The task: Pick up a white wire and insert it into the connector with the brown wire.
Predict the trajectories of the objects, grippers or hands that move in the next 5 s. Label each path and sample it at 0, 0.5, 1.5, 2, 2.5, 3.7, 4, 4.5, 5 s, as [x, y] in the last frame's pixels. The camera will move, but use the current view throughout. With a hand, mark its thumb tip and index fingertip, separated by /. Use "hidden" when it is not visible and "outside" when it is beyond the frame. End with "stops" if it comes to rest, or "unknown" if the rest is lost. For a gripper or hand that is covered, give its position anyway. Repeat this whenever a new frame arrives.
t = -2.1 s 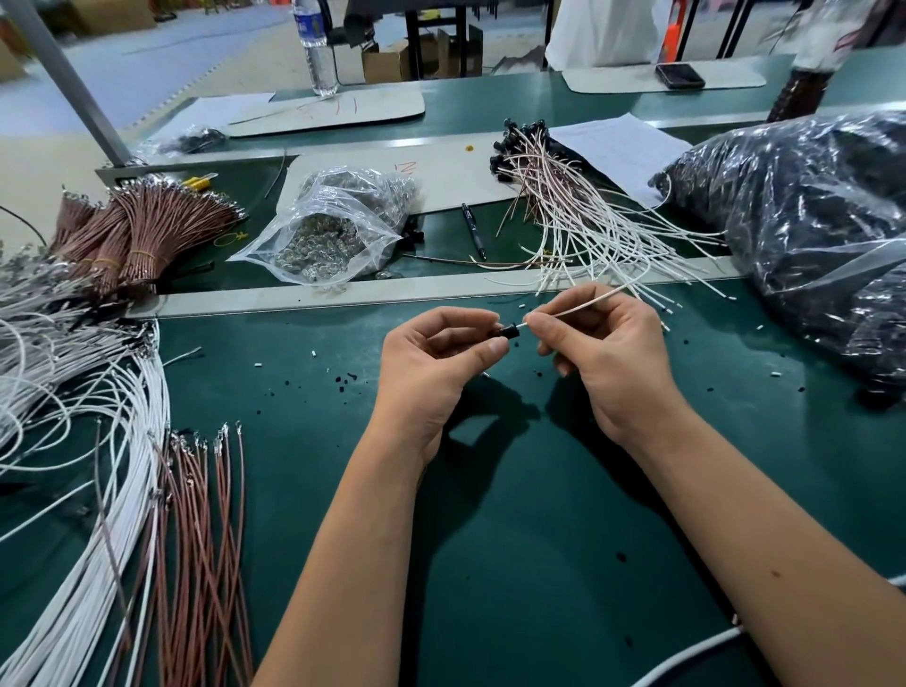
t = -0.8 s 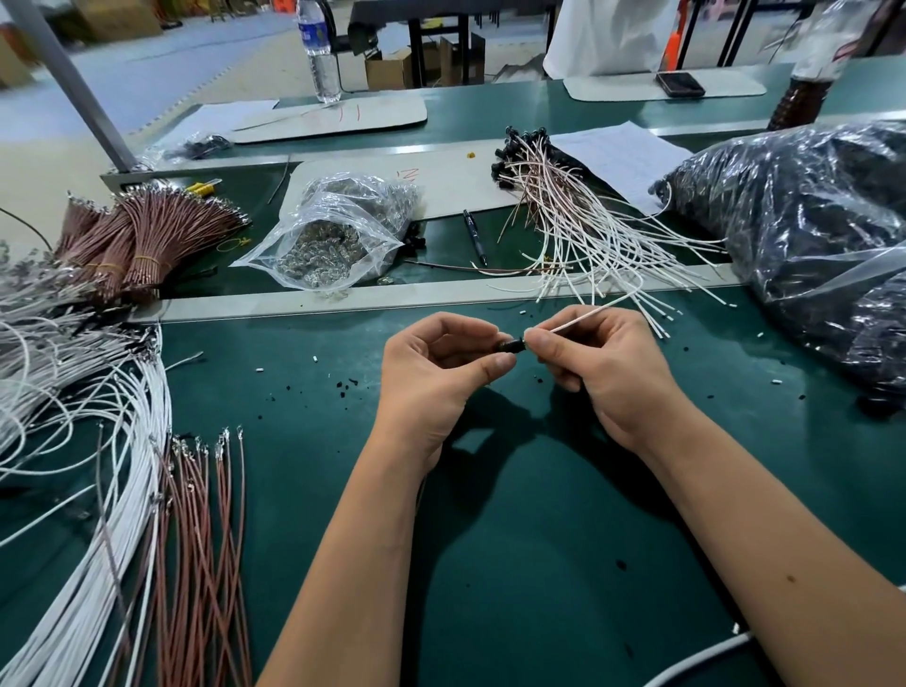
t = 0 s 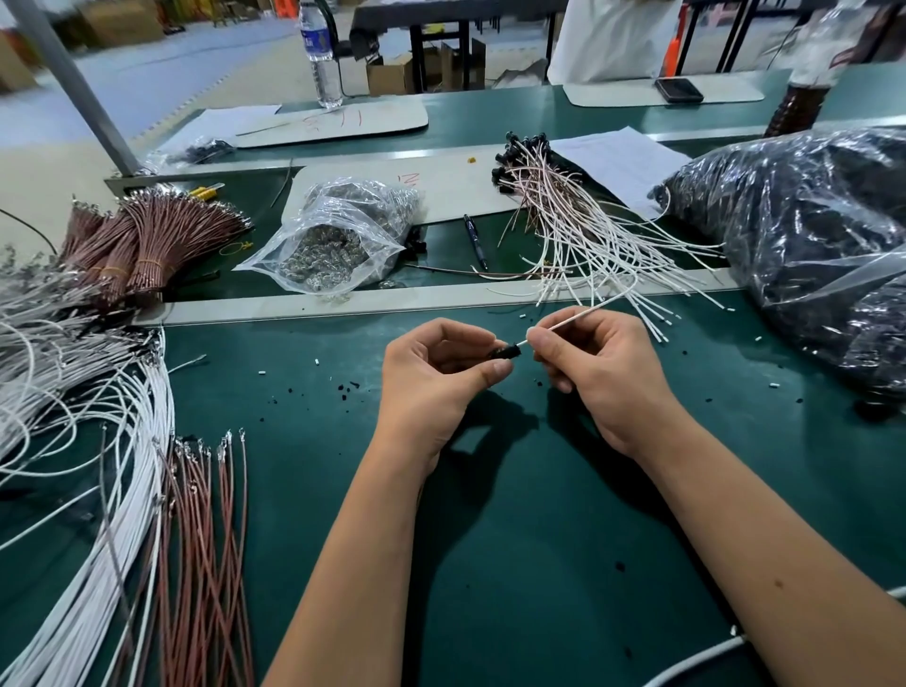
black connector: [507, 351] [515, 347] [614, 306] [518, 354] [573, 304] [490, 336] stops
white wire: [623, 296] [617, 295] [558, 339] [487, 408] [513, 414] [445, 481] [450, 478] stops
brown wire: hidden hidden [556, 423] [544, 522] [544, 433] [560, 457] [496, 453] [471, 459] [463, 464]
left hand: [512, 372]/[491, 347] [510, 357]/[502, 355] [430, 458]/[410, 463] [525, 381]/[512, 361] [506, 463]/[492, 429] [502, 360]/[487, 336] stops
right hand: [526, 335]/[535, 342] [521, 335]/[526, 342] [623, 287]/[611, 297] [519, 324]/[522, 343] [578, 288]/[567, 309] [495, 363]/[492, 363] [497, 366]/[497, 366] stops

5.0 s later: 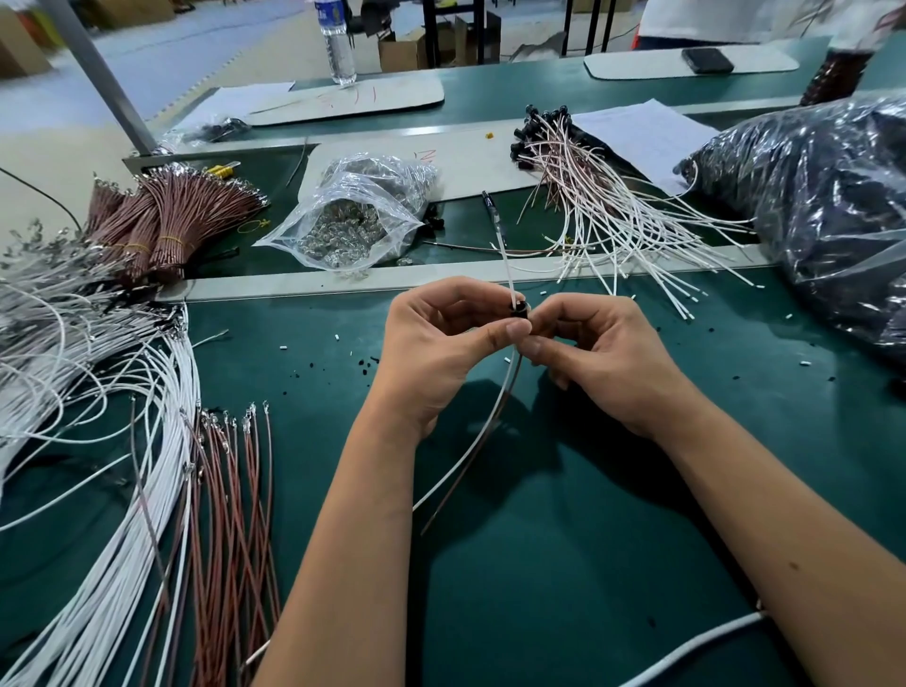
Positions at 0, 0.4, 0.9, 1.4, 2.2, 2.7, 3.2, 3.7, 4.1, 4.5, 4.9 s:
black connector: [520, 307] [516, 312] [519, 311] [520, 320] [505, 313] [511, 310] [521, 324] stops
white wire: [471, 448] [477, 455] [475, 449] [467, 454] [489, 467] [482, 466] [469, 467] [475, 460] [471, 465] stops
brown wire: [486, 438] [496, 441] [495, 444] [485, 448] [552, 448] [549, 450] [542, 450] [537, 456] [535, 459] [535, 461] [543, 472]
left hand: [524, 336]/[511, 311] [511, 315]/[512, 301] [529, 336]/[518, 308] [528, 347]/[519, 314] [492, 314]/[493, 308] [523, 337]/[511, 315] [527, 352]/[516, 326] [537, 354]/[521, 326] [532, 354]/[521, 329] [531, 359]/[512, 331] [527, 351]/[504, 319]
right hand: [517, 346]/[522, 340] [520, 346]/[526, 349] [518, 349]/[524, 349] [515, 348]/[525, 345] [524, 337]/[522, 344] [521, 340]/[519, 342] [524, 343]/[524, 339] [526, 349]/[528, 344] [522, 352]/[525, 347] [521, 355]/[522, 350] [531, 330]/[517, 315]

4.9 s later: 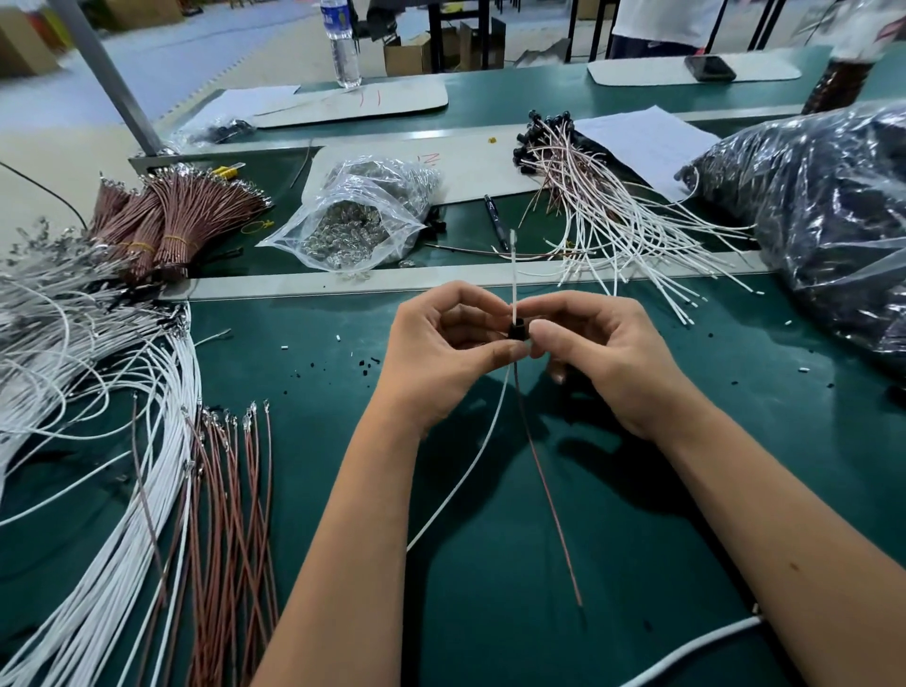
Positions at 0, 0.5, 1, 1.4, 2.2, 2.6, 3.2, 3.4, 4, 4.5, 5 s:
black connector: [518, 330] [526, 340] [553, 300] [542, 306] [527, 319] [527, 320] [526, 323] [527, 320] [520, 325] [484, 298] [342, 281]
white wire: [469, 469] [472, 460] [450, 428] [369, 410] [368, 415] [369, 410] [374, 404] [375, 401] [375, 401] [335, 417] [293, 426]
brown wire: [541, 475] [531, 481] [517, 437] [510, 431] [509, 428] [508, 430] [507, 432] [508, 431] [498, 436] [455, 441] [380, 431]
left hand: [526, 353]/[503, 321] [526, 366]/[502, 339] [514, 375]/[500, 352] [527, 339]/[519, 330] [514, 331]/[509, 323] [504, 335]/[508, 332] [494, 333]/[509, 330] [504, 334]/[513, 331] [522, 341]/[523, 343] [486, 320]/[479, 294] [359, 293]/[347, 289]
right hand: [530, 332]/[517, 317] [526, 338]/[527, 326] [539, 315]/[543, 304] [530, 314]/[537, 303] [520, 320]/[525, 306] [522, 320]/[524, 307] [524, 320]/[523, 308] [528, 318]/[529, 307] [519, 321]/[522, 314] [490, 271]/[485, 303] [391, 259]/[395, 239]

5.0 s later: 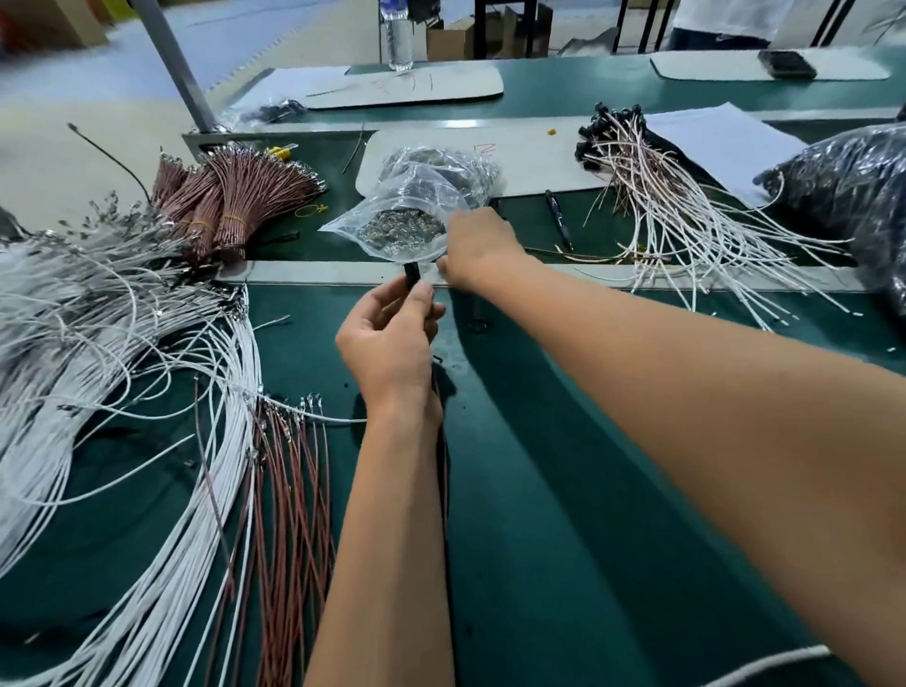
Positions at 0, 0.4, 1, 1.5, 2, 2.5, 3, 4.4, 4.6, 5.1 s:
black connector: [412, 273] [416, 270] [490, 282] [573, 309] [574, 323] [572, 340] [585, 348] [594, 351] [596, 358] [602, 359]
white wire: [354, 421] [354, 422] [361, 412] [403, 390] [407, 390] [412, 387] [421, 396] [429, 403] stops
brown wire: [442, 432] [442, 446] hidden hidden hidden hidden [389, 462] [410, 434] [408, 434] [405, 453]
small clear bulb: hidden hidden [519, 259] [601, 308] [596, 325] [592, 342] [598, 347] [606, 348] [609, 344] [617, 334]
left hand: [427, 288]/[417, 283] [420, 281]/[421, 284] [485, 301]/[487, 283] [562, 328]/[579, 300] [566, 341]/[578, 315] [558, 353]/[572, 329] [565, 358]/[582, 336] [586, 363]/[591, 343] [588, 371]/[593, 353] [600, 374]/[604, 360]
right hand: [451, 252]/[455, 231] [432, 259]/[458, 239] [525, 262]/[522, 261] [620, 309]/[614, 298] [610, 321]/[600, 315] [593, 344]/[598, 346] [602, 353]/[610, 356] [611, 352]/[621, 363] stops

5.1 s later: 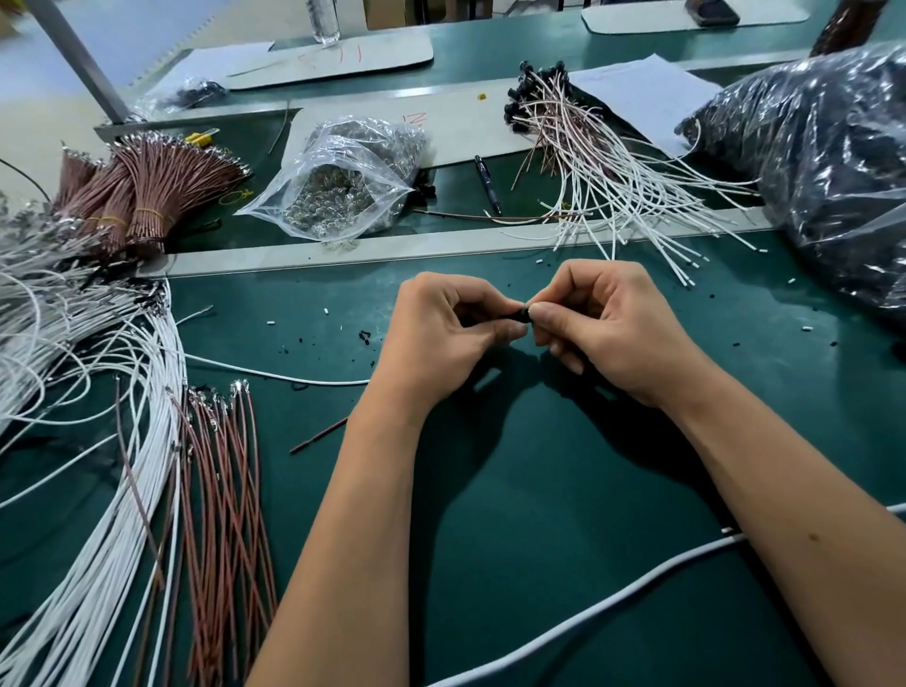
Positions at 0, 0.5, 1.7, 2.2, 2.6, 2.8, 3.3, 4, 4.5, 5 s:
black connector: [520, 316] [489, 273] [495, 281] [501, 297] [502, 303] [507, 308] [514, 308] [515, 309] [516, 320] [523, 315]
white wire: [355, 382] [348, 350] [349, 346] [359, 342] [358, 347] [360, 361] [358, 375] [350, 377] [346, 383] [352, 385]
brown wire: [333, 428] [343, 400] [347, 392] [358, 370] [353, 377] [339, 418] [340, 405] [332, 412] [326, 415] [337, 410]
small clear bulb: [526, 289] [528, 275] [510, 284] [517, 294] [517, 302] [517, 302] [519, 304] [522, 307] [522, 319] [527, 314]
left hand: [520, 331]/[520, 316] [496, 296]/[486, 271] [505, 301]/[490, 279] [501, 310]/[488, 301] [503, 320]/[487, 309] [507, 327]/[491, 315] [515, 317]/[508, 312] [512, 322]/[508, 312] [517, 334]/[510, 323] [524, 331]/[512, 326]
right hand: [529, 310]/[540, 318] [545, 271]/[547, 276] [519, 280]/[523, 286] [525, 294]/[532, 304] [523, 304]/[534, 309] [521, 309]/[536, 316] [525, 298]/[531, 305] [525, 315]/[530, 315] [523, 326]/[533, 330] [528, 318]/[540, 325]

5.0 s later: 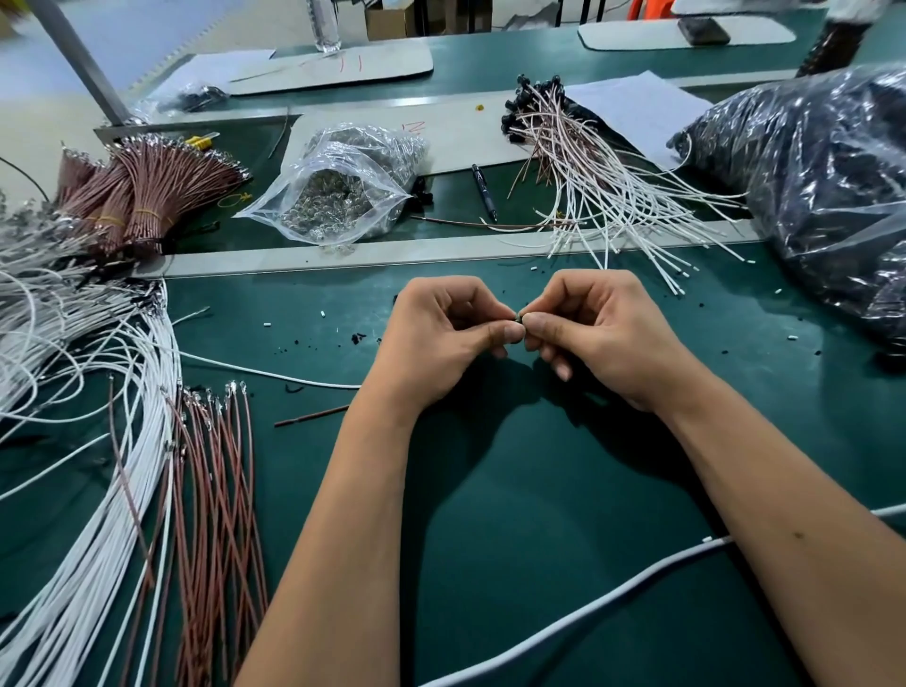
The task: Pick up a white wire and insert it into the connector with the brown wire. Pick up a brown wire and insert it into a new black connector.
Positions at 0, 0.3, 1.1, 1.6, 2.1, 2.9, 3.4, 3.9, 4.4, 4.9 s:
black connector: [517, 320] [521, 312] [519, 315] [521, 302] [527, 306] [583, 131] hidden hidden hidden hidden
white wire: [347, 387] [354, 387] [359, 384] [360, 381] [366, 381] [399, 377] hidden hidden hidden hidden
brown wire: [331, 411] [341, 406] [350, 402] [353, 401] [357, 399] [550, 326] hidden hidden hidden hidden
small clear bulb: [521, 319] [522, 314] [527, 303] [532, 300] [537, 296] hidden hidden hidden hidden hidden
black connector: hidden hidden hidden hidden hidden hidden hidden hidden [112, 353] [111, 323]
left hand: [518, 335]/[506, 331] [521, 326]/[512, 322] [522, 335]/[515, 317] [520, 322]/[516, 304] [529, 329]/[519, 311] [533, 159]/[531, 180] [683, 213]/[667, 216] [824, 330]/[835, 317] [119, 340]/[107, 350] [125, 295]/[110, 315]
right hand: [522, 323]/[534, 330] [526, 313]/[534, 323] [530, 307]/[534, 314] [533, 292]/[528, 304] [542, 292]/[545, 307] [557, 216]/[551, 248] [659, 75]/[669, 95] [775, 163]/[772, 176] [265, 412]/[272, 416] [258, 367]/[279, 378]

